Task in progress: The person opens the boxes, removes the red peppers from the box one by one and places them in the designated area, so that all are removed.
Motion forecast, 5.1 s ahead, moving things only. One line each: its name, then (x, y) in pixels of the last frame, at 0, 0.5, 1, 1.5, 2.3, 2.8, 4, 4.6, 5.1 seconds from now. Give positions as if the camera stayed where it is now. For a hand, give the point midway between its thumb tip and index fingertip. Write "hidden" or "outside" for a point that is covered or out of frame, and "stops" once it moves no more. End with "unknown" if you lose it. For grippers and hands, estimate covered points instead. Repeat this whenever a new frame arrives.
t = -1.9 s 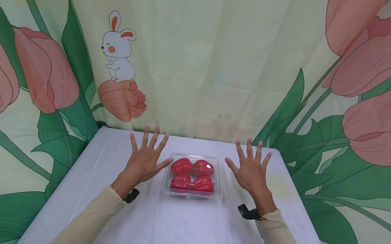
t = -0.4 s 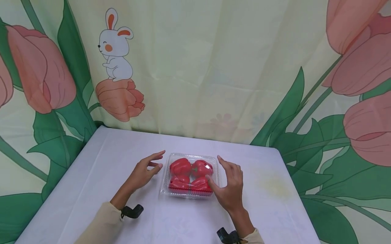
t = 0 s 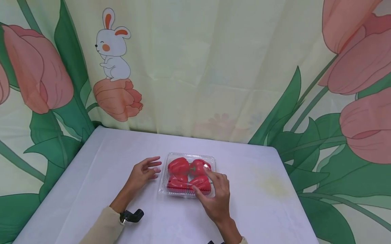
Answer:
clear plastic hinged box lid: (189, 174) (189, 174) (189, 174) (189, 174) (189, 173) (190, 172) (191, 166) (191, 164) (195, 157)
left hand: (160, 164) (162, 166) (162, 168) (163, 170) (164, 172) (164, 172) stops
right hand: (201, 179) (185, 190) (174, 194) (171, 195) (172, 193) (174, 188) (179, 175) (180, 171) (181, 162)

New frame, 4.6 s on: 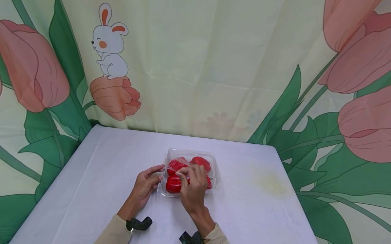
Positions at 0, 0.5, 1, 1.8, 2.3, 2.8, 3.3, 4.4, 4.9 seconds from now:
clear plastic hinged box lid: (191, 164) (195, 157) (194, 149) (194, 145) (195, 143) (195, 141) (194, 138) (191, 142) (191, 145)
right hand: (179, 171) (180, 162) (192, 149) (220, 139) (228, 136) (226, 136) (222, 136) (216, 146) (216, 147)

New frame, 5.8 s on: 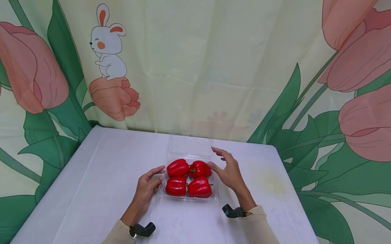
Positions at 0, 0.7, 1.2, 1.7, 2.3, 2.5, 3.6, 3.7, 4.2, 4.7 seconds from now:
red bell pepper: (200, 188) (200, 188) (200, 187) (200, 188) (200, 187) (201, 186) (208, 175) (211, 173) (223, 168) (232, 167)
right hand: (212, 157) (204, 180) (200, 185) (201, 185) (202, 185) (204, 183) (212, 174) (214, 172) (227, 166) (237, 164)

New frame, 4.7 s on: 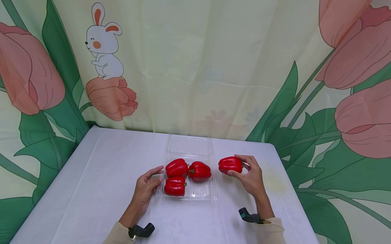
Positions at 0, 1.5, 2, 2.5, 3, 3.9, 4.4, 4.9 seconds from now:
right hand: (235, 163) (233, 165) (233, 163) (229, 160) (218, 163) (199, 169) (197, 172) (197, 173)

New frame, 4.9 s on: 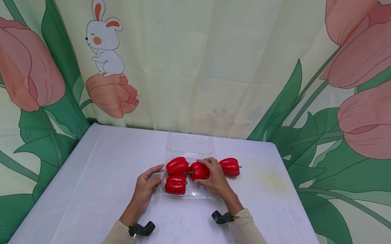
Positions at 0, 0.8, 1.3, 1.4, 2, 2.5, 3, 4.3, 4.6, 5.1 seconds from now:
red bell pepper: (199, 171) (204, 168) (209, 167) (211, 166) (223, 162) (233, 159) (242, 157) (256, 163) (255, 165) (254, 166)
right hand: (198, 171) (202, 168) (208, 167) (210, 167) (222, 161) (232, 158) (242, 156) (257, 161) (256, 163) (254, 165)

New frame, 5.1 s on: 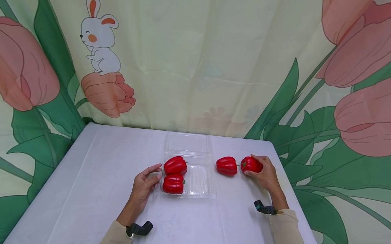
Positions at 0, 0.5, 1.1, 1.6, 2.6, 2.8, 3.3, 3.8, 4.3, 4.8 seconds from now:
right hand: (252, 164) (251, 164) (252, 162) (248, 159) (227, 162) (221, 165) (209, 171) (199, 176) (190, 179) (180, 184)

